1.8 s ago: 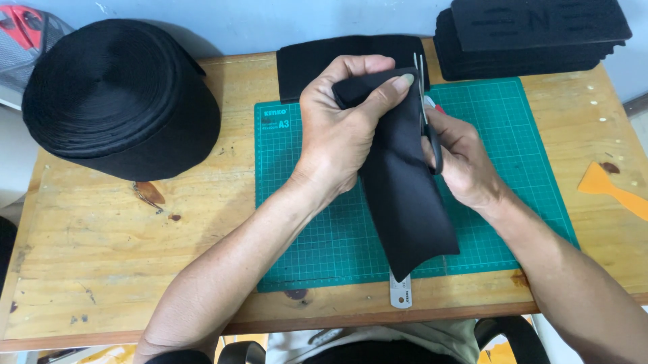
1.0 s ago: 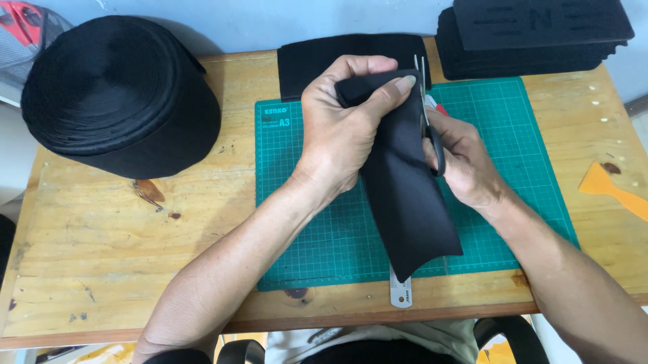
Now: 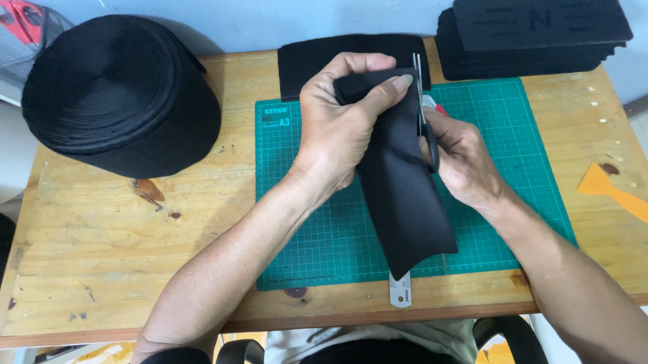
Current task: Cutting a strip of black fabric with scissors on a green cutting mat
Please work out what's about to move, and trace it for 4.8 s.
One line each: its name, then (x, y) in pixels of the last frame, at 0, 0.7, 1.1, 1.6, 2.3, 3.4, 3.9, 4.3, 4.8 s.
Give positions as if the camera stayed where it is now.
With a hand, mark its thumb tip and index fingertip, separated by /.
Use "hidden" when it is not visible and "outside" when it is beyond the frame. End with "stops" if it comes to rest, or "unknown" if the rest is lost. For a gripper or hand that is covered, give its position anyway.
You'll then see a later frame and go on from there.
black fabric strip: (399, 175) (391, 174) (395, 176) (396, 177) (397, 176) (367, 202) (361, 199) stops
black-handled scissors: (422, 118) (451, 94) (430, 116) (427, 117) (424, 117) (435, 93) (406, 110) stops
left hand: (405, 79)/(392, 63) (409, 86)/(398, 69) (406, 83)/(395, 69) (409, 85)/(398, 71) (405, 84)/(394, 68) (413, 121)/(379, 66) (384, 75)/(364, 55) (358, 46)/(353, 77) (375, 69)/(372, 68)
right hand: (418, 141)/(393, 133) (447, 116)/(432, 141) (429, 141)/(415, 146) (427, 144)/(410, 148) (419, 143)/(394, 135) (428, 114)/(462, 105) (405, 130)/(443, 113) (404, 131)/(447, 107) (403, 136)/(439, 111)

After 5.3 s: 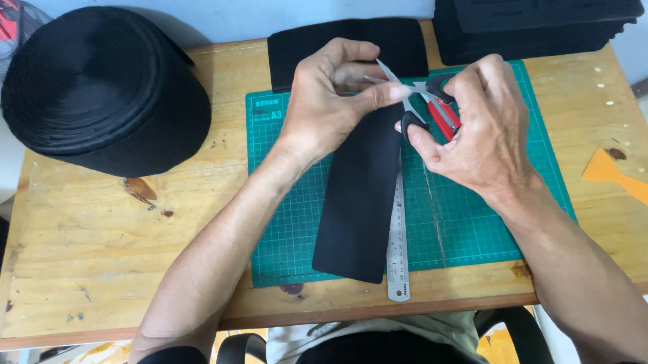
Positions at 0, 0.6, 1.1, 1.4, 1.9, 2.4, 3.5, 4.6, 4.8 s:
black fabric strip: (360, 190) (360, 190) (362, 187) (376, 156) (379, 154) (315, 84) (374, 149) (377, 131) (374, 115)
black-handled scissors: (417, 95) (443, 75) (409, 93) (454, 54) (484, 46) (561, 23) (502, 56) (495, 34) (513, 24)
left hand: (400, 92)/(380, 55) (326, 27)/(337, 46) (372, 130)/(344, 91) (399, 115)/(401, 91) (410, 121)/(412, 95) (316, 11)/outside (409, 94)/(360, 103) (340, 112)/(323, 120) (319, 80)/(329, 75)
right hand: (409, 124)/(448, 93) (425, 92)/(466, 94) (397, 126)/(426, 92) (431, 91)/(467, 63) (454, 77)/(489, 46) (563, 21)/(520, 20) (466, 72)/(495, 46) (463, 82)/(508, 44) (477, 66)/(517, 41)

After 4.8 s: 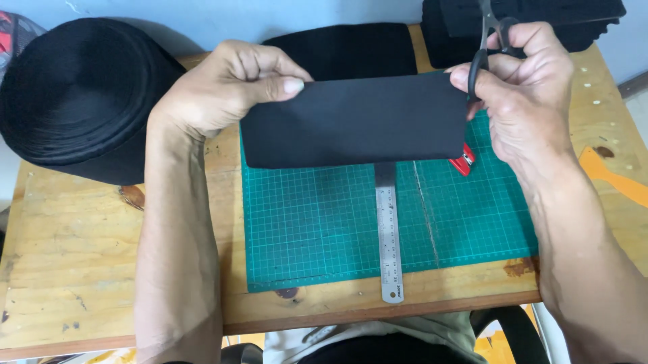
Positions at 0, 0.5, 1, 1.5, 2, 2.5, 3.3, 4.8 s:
black fabric strip: (356, 121) (361, 170) (347, 174) (364, 162) (358, 154) (354, 155) (352, 158) (345, 159)
black-handled scissors: (488, 30) (455, 53) (428, 74) (445, 58) (424, 104) (421, 106) (419, 106) (413, 111)
left hand: (301, 89)/(311, 84) (380, 66)/(403, 133) (401, 129)/(392, 136) (401, 83)/(391, 99) (396, 68)/(389, 88) (398, 80)/(391, 92) (393, 74)/(398, 95) (392, 79)/(394, 96)
right hand: (456, 71)/(494, 46) (425, 96)/(468, 61) (407, 112)/(439, 78) (420, 99)/(441, 71) (415, 123)/(408, 129) (411, 127)/(402, 131) (415, 130)/(379, 118) (414, 140)/(397, 140)

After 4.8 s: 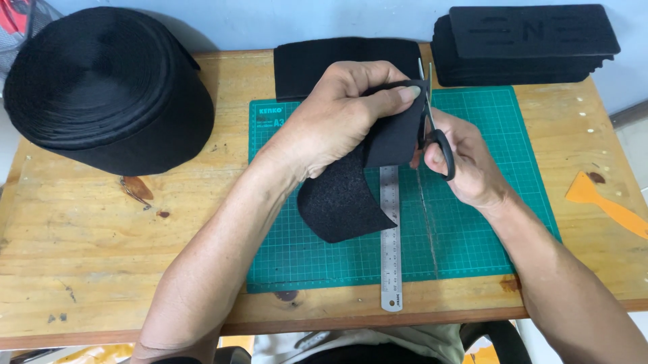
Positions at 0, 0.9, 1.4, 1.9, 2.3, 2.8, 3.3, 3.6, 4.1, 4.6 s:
black fabric strip: (362, 165) (362, 160) (362, 162) (362, 162) (365, 163) (364, 162) (360, 163) (357, 163) (349, 163) (337, 161)
black-handled scissors: (430, 123) (427, 120) (430, 123) (427, 121) (429, 120) (427, 119) (427, 121) (425, 122) (421, 123) (418, 128)
left hand: (415, 91)/(415, 107) (411, 84)/(407, 104) (418, 85)/(416, 104) (415, 83)/(410, 105) (417, 84)/(413, 105) (415, 83)/(414, 105) (415, 87)/(416, 106) (414, 89)/(417, 105) (410, 93)/(415, 107) (399, 99)/(408, 112)
right hand: (432, 151)/(410, 151) (426, 148)/(411, 158) (425, 140)/(411, 153) (424, 151)/(418, 160) (423, 150)/(415, 157) (421, 151)/(415, 158) (424, 151)/(411, 159) (422, 152)/(404, 156) (419, 154)/(405, 163) (416, 161)/(405, 168)

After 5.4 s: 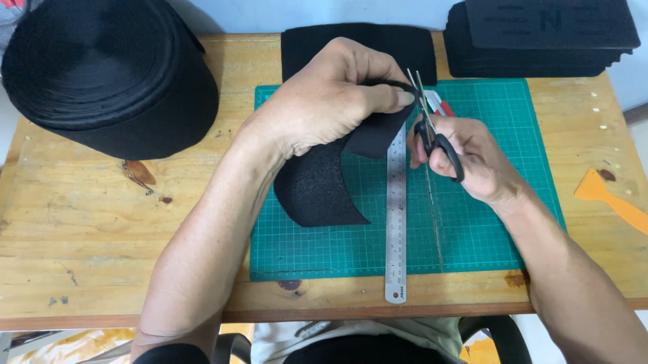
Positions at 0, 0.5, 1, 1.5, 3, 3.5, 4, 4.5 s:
black fabric strip: (338, 152) (334, 151) (335, 152) (374, 144) (345, 156) (344, 155) (340, 156) (336, 154)
black-handled scissors: (429, 124) (425, 126) (437, 121) (469, 97) (437, 124) (434, 123) (434, 126) (436, 120)
left hand: (411, 99)/(419, 110) (404, 104)/(414, 112) (410, 97)/(413, 110) (432, 56)/(416, 82) (415, 98)/(426, 106) (412, 98)/(420, 106) (410, 103)/(416, 111) (404, 97)/(410, 105)
right hand: (424, 154)/(417, 161) (430, 160)/(422, 168) (448, 151)/(433, 166) (459, 135)/(442, 143) (441, 160)/(445, 165) (435, 155)/(447, 167) (440, 158)/(441, 170) (435, 149)/(436, 166)

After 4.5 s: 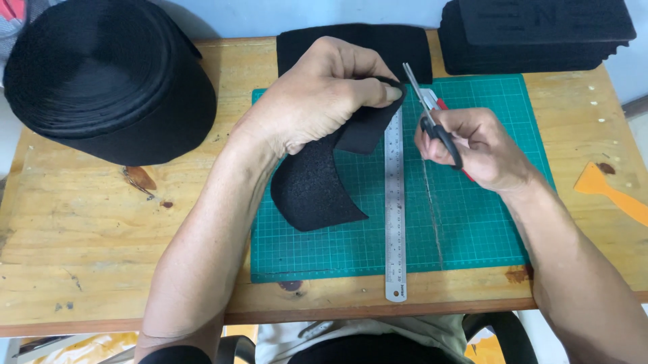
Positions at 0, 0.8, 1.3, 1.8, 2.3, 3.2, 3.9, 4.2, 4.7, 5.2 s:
black fabric strip: (332, 154) (385, 148) (388, 149) (380, 143) (386, 143) (374, 147) (354, 186) (355, 172) (355, 172) (372, 165)
black-handled scissors: (430, 117) (447, 105) (444, 104) (446, 97) (441, 108) (435, 108) (438, 86) (415, 104) (464, 70) (463, 67)
left hand: (397, 95)/(403, 103) (433, 66)/(431, 86) (434, 63)/(436, 81) (421, 52)/(426, 67) (426, 56)/(425, 76) (421, 62)/(427, 71) (418, 114)/(405, 84) (411, 86)/(393, 66) (408, 120)/(370, 107) (404, 112)/(407, 107)
right hand: (430, 146)/(433, 163) (443, 136)/(432, 144) (440, 139)/(424, 140) (440, 127)/(442, 145) (441, 122)/(446, 152) (425, 129)/(440, 155) (437, 112)/(472, 105) (413, 130)/(449, 105) (437, 93)/(455, 79) (433, 107)/(476, 77)

